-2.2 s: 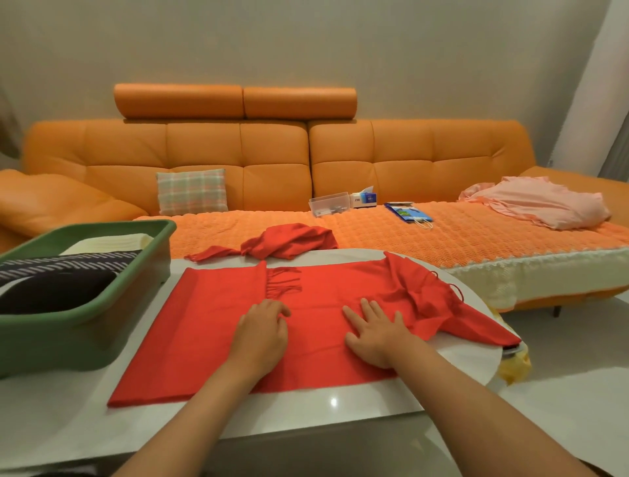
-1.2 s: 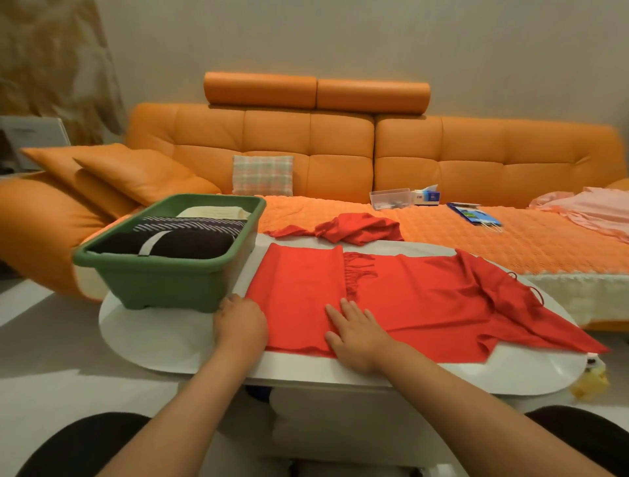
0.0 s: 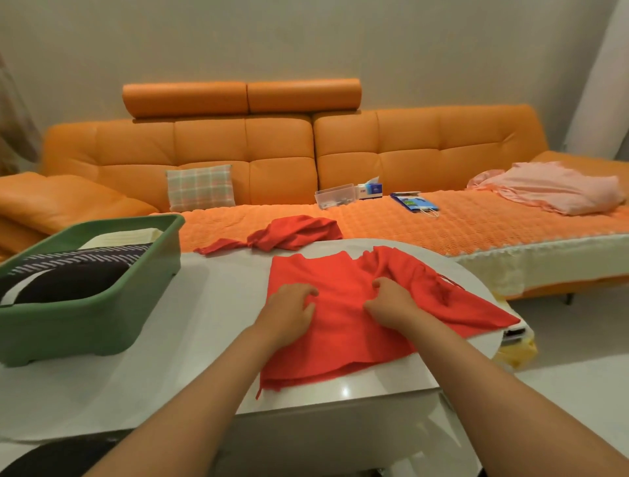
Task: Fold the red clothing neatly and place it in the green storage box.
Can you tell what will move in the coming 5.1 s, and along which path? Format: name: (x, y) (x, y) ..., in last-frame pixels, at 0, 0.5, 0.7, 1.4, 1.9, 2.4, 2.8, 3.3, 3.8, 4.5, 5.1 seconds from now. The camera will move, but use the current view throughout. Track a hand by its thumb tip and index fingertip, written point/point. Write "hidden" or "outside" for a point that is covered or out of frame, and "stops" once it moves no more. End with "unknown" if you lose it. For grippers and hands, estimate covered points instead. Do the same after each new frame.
red fringed scarf: (354, 315) (324, 322) (317, 326) (321, 329) (318, 328) (306, 320) (304, 318) (297, 322) (305, 320) (277, 309) (308, 332)
left hand: (313, 301)/(317, 290) (271, 299)/(268, 302) (268, 283)/(268, 280) (273, 277)/(274, 281) (261, 265)/(251, 263) (226, 260)/(226, 244) (282, 280)/(274, 264) (290, 273)/(296, 267) (305, 284)/(315, 275) (231, 307)/(240, 291) (316, 318)/(325, 302)
right hand: (370, 303)/(373, 288) (340, 284)/(341, 271) (336, 264)/(337, 262) (345, 275)/(349, 272) (344, 260)/(336, 258) (335, 262)/(338, 257) (312, 275)/(316, 259) (320, 261)/(314, 255) (317, 259)/(315, 248) (330, 305)/(329, 278) (407, 267)/(404, 256)

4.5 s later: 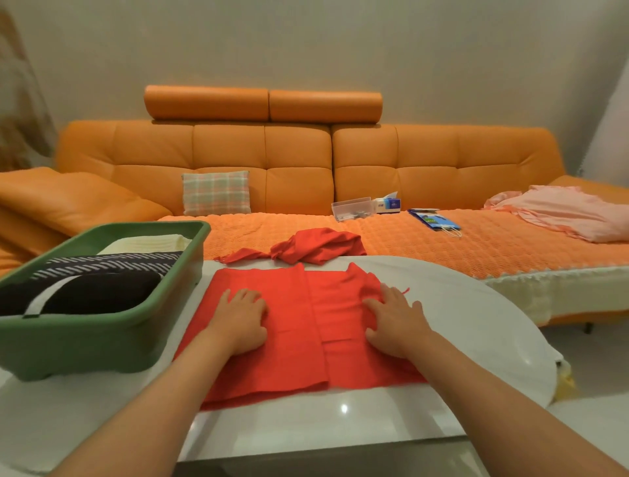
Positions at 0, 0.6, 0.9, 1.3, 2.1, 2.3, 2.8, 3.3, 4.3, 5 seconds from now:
red fringed scarf: (310, 329) (343, 357) (340, 356) (357, 339) (351, 340) (358, 333) (374, 343) (376, 334) (382, 307) (343, 326)
left hand: (262, 325)/(269, 307) (356, 343)/(362, 325) (371, 313)/(372, 307) (380, 272)/(389, 267) (379, 303)/(384, 291) (390, 263)/(387, 269) (403, 299)/(399, 291) (398, 283)/(390, 271) (251, 322)/(251, 316) (181, 314)/(184, 298)
right hand: (368, 328)/(365, 299) (449, 291)/(444, 279) (420, 307)/(410, 297) (443, 287)/(431, 263) (413, 310)/(412, 305) (437, 270)/(432, 273) (426, 295)/(415, 269) (429, 296)/(441, 288) (324, 328)/(319, 303) (256, 364)/(268, 327)

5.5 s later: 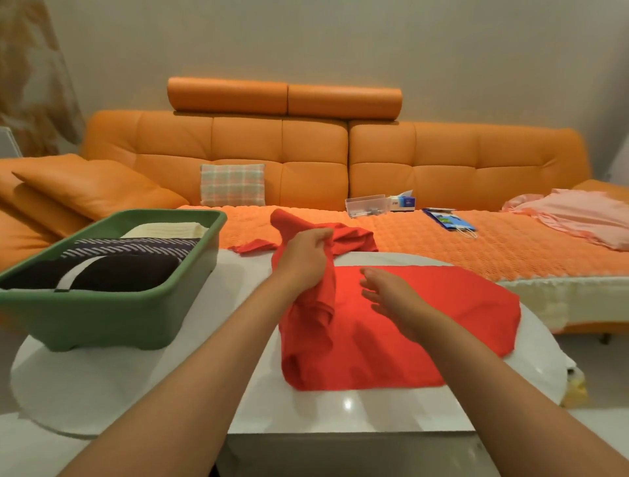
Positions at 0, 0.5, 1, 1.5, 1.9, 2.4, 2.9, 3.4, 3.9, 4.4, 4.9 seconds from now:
red fringed scarf: (369, 329) (390, 325) (348, 319) (337, 315) (325, 309) (329, 300) (349, 305) (335, 304) (318, 310) (337, 320) (332, 313)
left hand: (318, 239)/(330, 227) (353, 322)/(349, 297) (297, 317)/(290, 296) (315, 309)/(321, 292) (396, 341)/(398, 332) (384, 322)/(391, 330) (327, 380)/(333, 335) (231, 371)/(230, 370) (241, 325)/(247, 322) (302, 320)/(305, 308) (427, 350)/(420, 353)
right hand: (361, 275)/(356, 271) (407, 311)/(408, 288) (376, 322)/(373, 304) (417, 317)/(404, 316) (431, 332)/(427, 329) (461, 308)/(457, 321) (384, 346)/(363, 334) (328, 359)/(324, 350) (307, 340)/(333, 353) (384, 324)/(365, 322) (461, 339)/(476, 342)

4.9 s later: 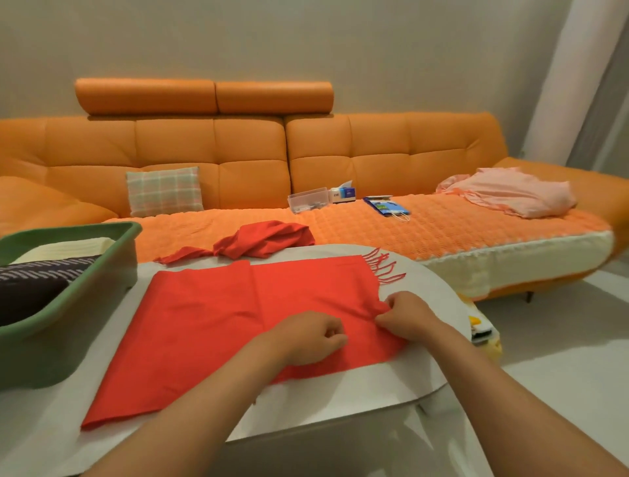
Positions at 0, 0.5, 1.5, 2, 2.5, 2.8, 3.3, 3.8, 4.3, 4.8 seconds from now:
red fringed scarf: (251, 315) (259, 294) (244, 332) (246, 335) (275, 333) (289, 335) (294, 333) (230, 340) (248, 319) (241, 319)
left hand: (344, 338)/(340, 341) (371, 278)/(384, 272) (245, 276)/(262, 272) (260, 279)/(262, 257) (283, 271)/(280, 274) (314, 263)/(330, 255) (309, 252)/(315, 255) (200, 288)/(206, 293) (190, 329)/(200, 317) (144, 317)/(157, 315)
right hand: (379, 321)/(391, 322) (378, 309)/(385, 314) (273, 314)/(264, 318) (276, 323)/(276, 297) (319, 299)/(310, 294) (351, 291)/(355, 283) (337, 280)/(343, 284) (235, 326)/(244, 329) (284, 311)/(272, 305) (262, 352)/(257, 342)

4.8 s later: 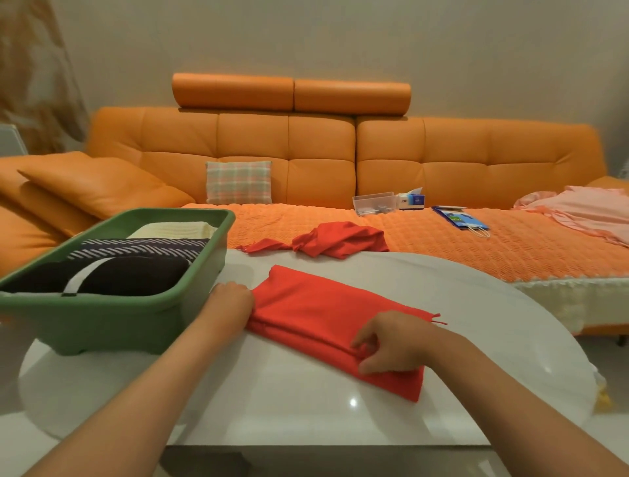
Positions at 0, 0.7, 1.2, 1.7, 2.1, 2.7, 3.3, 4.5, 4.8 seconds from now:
red fringed scarf: (334, 320) (329, 324) (347, 318) (328, 335) (316, 327) (307, 317) (312, 310) (324, 316) (337, 309)
left hand: (241, 303)/(249, 302) (298, 290)/(285, 271) (318, 330)/(344, 324) (312, 322)/(328, 316) (313, 377)/(307, 323) (287, 409)/(299, 337) (275, 307)/(288, 288) (294, 312)/(291, 290) (339, 338)/(340, 306)
right hand: (362, 358)/(353, 346) (344, 333)/(341, 297) (363, 310)/(361, 300) (342, 363)/(337, 322) (360, 395)/(329, 341) (341, 326)/(348, 340) (344, 303)/(356, 293) (352, 308)/(353, 290) (359, 321)/(358, 321)

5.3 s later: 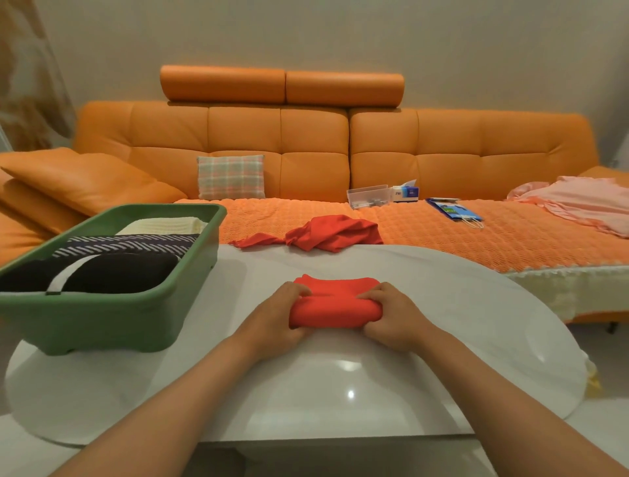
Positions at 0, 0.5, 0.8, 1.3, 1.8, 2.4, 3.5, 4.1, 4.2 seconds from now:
red fringed scarf: (336, 303) (338, 307) (348, 307) (334, 309) (332, 313) (214, 219) (144, 228) (161, 236) (160, 236)
left hand: (312, 325)/(312, 294) (307, 292)/(292, 272) (342, 295)/(347, 290) (310, 296)/(309, 290) (296, 321)/(315, 304) (171, 219)/(196, 205) (94, 231)/(114, 232) (149, 226)/(160, 226) (146, 226)/(149, 226)
right hand: (366, 327)/(354, 299) (370, 288)/(378, 270) (354, 293)/(345, 288) (354, 307)/(350, 281) (363, 327)/(342, 289) (246, 233)/(235, 196) (177, 235)/(170, 222) (165, 223)/(179, 229) (167, 228)/(182, 229)

